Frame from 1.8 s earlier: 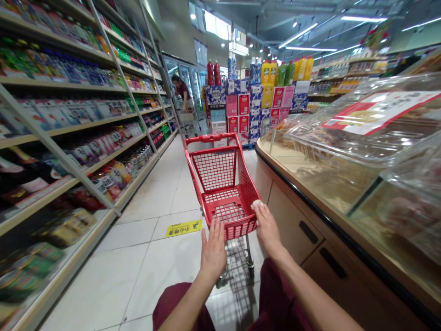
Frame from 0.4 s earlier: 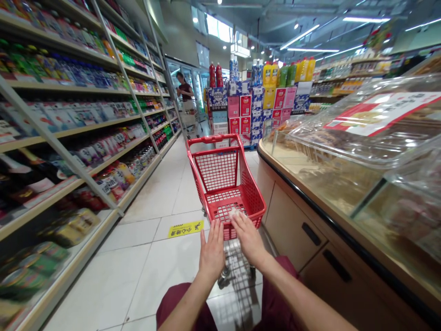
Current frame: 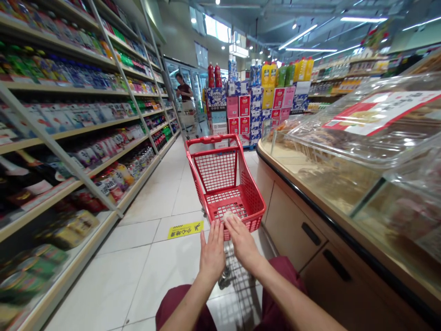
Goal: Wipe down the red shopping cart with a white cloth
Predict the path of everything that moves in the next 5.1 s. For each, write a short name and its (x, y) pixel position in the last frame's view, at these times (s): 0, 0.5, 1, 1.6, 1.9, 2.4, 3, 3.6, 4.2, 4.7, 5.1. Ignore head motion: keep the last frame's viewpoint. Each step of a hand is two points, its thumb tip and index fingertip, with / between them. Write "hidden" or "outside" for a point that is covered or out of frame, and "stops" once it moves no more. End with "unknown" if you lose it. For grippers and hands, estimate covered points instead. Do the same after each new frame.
red shopping cart: (225, 191) (226, 191) (224, 192) (224, 191) (224, 190) (224, 191) (223, 190) (215, 191) (209, 197) stops
white cloth: (227, 216) (246, 205) (247, 208) (257, 204) (254, 203) (247, 207) (245, 211) (251, 215) (257, 207) (255, 202) (264, 200)
left hand: (220, 247)/(223, 225) (221, 248)/(224, 224) (221, 248)/(224, 224) (222, 239)/(224, 221) (220, 239)/(223, 220) (216, 237)/(218, 218) (228, 230)/(228, 224) (226, 226)/(227, 206) (221, 228)/(222, 206) (220, 228)/(221, 207) (212, 225)/(212, 205)
right hand: (238, 231)/(228, 217) (249, 224)/(239, 209) (252, 221)/(243, 208) (259, 218)/(250, 207) (254, 221)/(245, 208) (251, 222)/(242, 208) (253, 224)/(242, 212) (263, 233)/(249, 216) (265, 223)/(255, 207) (259, 221)/(249, 202) (267, 214)/(257, 198)

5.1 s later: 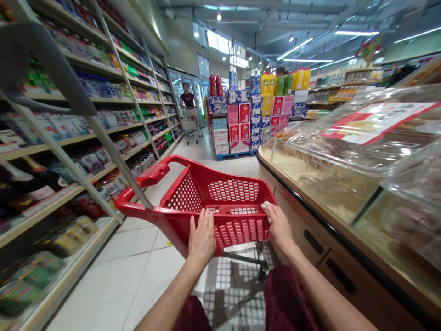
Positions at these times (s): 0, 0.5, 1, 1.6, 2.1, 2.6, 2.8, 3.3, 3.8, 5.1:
white cloth: (265, 207) (261, 204) (237, 207) (256, 204) (224, 208) (181, 207) (193, 207) (245, 205) (269, 204) (260, 207)
left hand: (213, 233)/(214, 213) (214, 233)/(212, 213) (216, 233)/(215, 212) (224, 239)/(221, 216) (195, 234)/(196, 214) (176, 235)/(182, 215) (172, 233)/(180, 215) (203, 230)/(204, 212) (212, 230)/(212, 212) (214, 237)/(214, 218)
right hand: (268, 221)/(258, 205) (265, 219)/(254, 203) (253, 220)/(241, 207) (259, 219)/(247, 204) (233, 224)/(221, 207) (190, 222)/(180, 208) (200, 219)/(189, 208) (251, 215)/(239, 204) (269, 216)/(259, 203) (267, 219)/(257, 204)

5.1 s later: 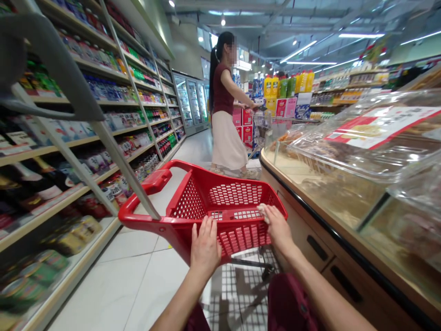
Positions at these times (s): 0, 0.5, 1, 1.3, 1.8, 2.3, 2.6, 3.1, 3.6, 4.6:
white cloth: (263, 210) (270, 208) (268, 208) (255, 209) (269, 210) (279, 211) (261, 210) (279, 210) (277, 210) (243, 215)
left hand: (216, 239)/(216, 220) (218, 241)/(218, 221) (218, 242)/(219, 222) (218, 242)/(218, 221) (220, 243)/(220, 221) (222, 243)/(221, 222) (222, 243)/(222, 222) (222, 244)/(222, 222) (221, 244)/(221, 222) (224, 246)/(223, 223)
right hand: (270, 222)/(259, 207) (273, 220)/(262, 204) (271, 220)/(260, 206) (267, 223)/(255, 208) (273, 225)/(262, 208) (284, 225)/(273, 208) (273, 228)/(260, 211) (281, 225)/(268, 208) (280, 225)/(268, 209) (261, 231)/(246, 214)

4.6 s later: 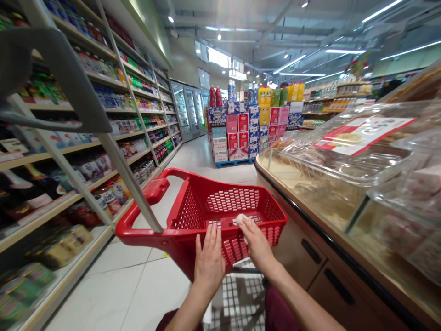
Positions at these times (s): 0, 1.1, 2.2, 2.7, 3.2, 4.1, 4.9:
white cloth: (240, 220) (256, 214) (246, 218) (227, 220) (203, 220) (175, 227) (209, 224)
left hand: (221, 251)/(221, 228) (219, 251)/(220, 229) (197, 246)/(197, 226) (197, 251)/(201, 228) (171, 239)/(164, 219) (164, 244)/(165, 229) (191, 238)/(193, 220)
right hand: (258, 236)/(243, 219) (262, 232)/(248, 215) (254, 232)/(239, 218) (234, 233)/(220, 220) (212, 232)/(197, 221) (179, 252)/(171, 241) (215, 248)/(207, 238)

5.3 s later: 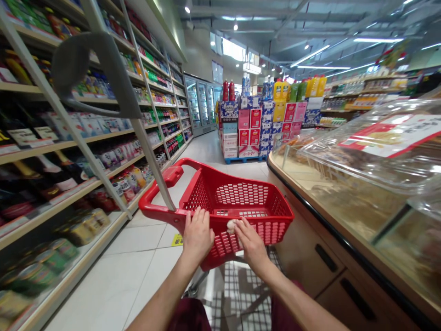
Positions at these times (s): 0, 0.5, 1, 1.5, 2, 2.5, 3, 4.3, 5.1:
white cloth: (232, 225) (247, 225) (256, 241) (265, 233) (279, 246) (286, 238) hidden (263, 223) (233, 232)
left hand: (211, 230)/(211, 213) (221, 229)/(221, 214) (221, 231)/(222, 215) (220, 233)/(221, 216) (220, 232)/(221, 216) (220, 232)/(220, 216) (218, 235)/(219, 216) (220, 234)/(221, 213) (201, 230)/(204, 211)
right hand: (241, 243)/(233, 233) (255, 243)/(247, 232) (267, 247)/(257, 236) (275, 247)/(264, 236) (294, 254)/(281, 241) (299, 247)/(287, 234) unknown

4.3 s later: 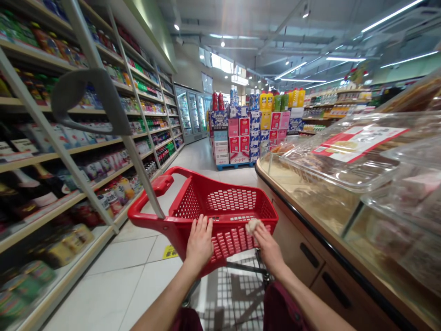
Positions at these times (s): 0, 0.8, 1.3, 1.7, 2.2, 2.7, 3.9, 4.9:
red shopping cart: (210, 215) (211, 217) (213, 218) (213, 219) (211, 219) (212, 221) (203, 221) (204, 220)
white cloth: (252, 225) (224, 237) (210, 252) (189, 241) (160, 224) (148, 219) (123, 182) (133, 198)
left hand: (212, 239)/(211, 219) (192, 237)/(195, 218) (183, 242)/(189, 222) (151, 238)/(153, 218) (147, 241)/(152, 219) (142, 245)/(153, 221) (143, 249)/(152, 221) (145, 250)/(153, 221)
right hand: (262, 241)/(253, 232) (234, 245)/(224, 238) (216, 250)/(206, 243) (198, 245)/(187, 239) (172, 243)/(164, 235) (152, 228)/(144, 221) (135, 206)/(117, 203) (147, 209)/(126, 207)

